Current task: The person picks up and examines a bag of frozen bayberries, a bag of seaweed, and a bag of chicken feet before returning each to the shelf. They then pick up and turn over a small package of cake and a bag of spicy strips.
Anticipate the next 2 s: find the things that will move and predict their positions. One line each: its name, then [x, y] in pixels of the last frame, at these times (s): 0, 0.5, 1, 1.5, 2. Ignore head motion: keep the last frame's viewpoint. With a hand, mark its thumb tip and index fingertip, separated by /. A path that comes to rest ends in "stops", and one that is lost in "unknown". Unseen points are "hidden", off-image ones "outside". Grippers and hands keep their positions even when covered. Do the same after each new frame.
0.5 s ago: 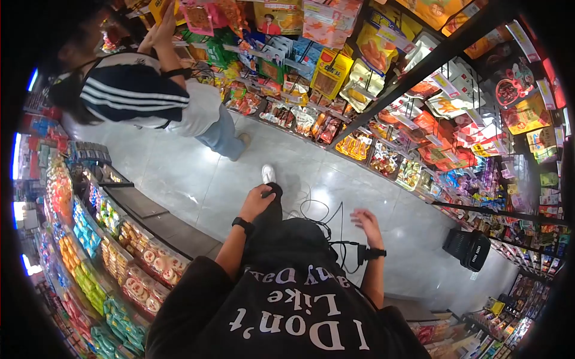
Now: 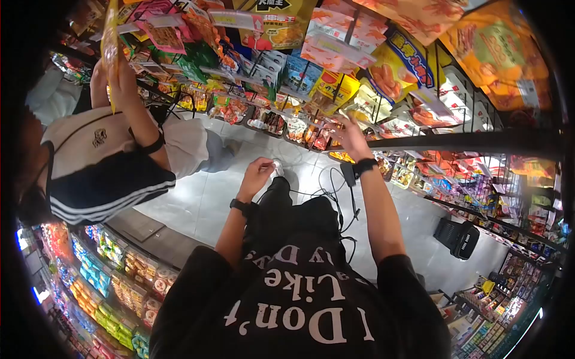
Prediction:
yellow bag of spicy strips: [332, 93] [329, 92] [328, 92] [326, 110] [330, 138]
left hand: [272, 167]/[272, 163] [251, 154]/[252, 153] [257, 148]/[258, 147] [264, 146]/[261, 138] [290, 148]/[287, 136]
right hand: [342, 120]/[347, 114] [338, 103]/[339, 101] [335, 101]/[338, 101] [334, 115]/[332, 113] [345, 129]/[345, 132]

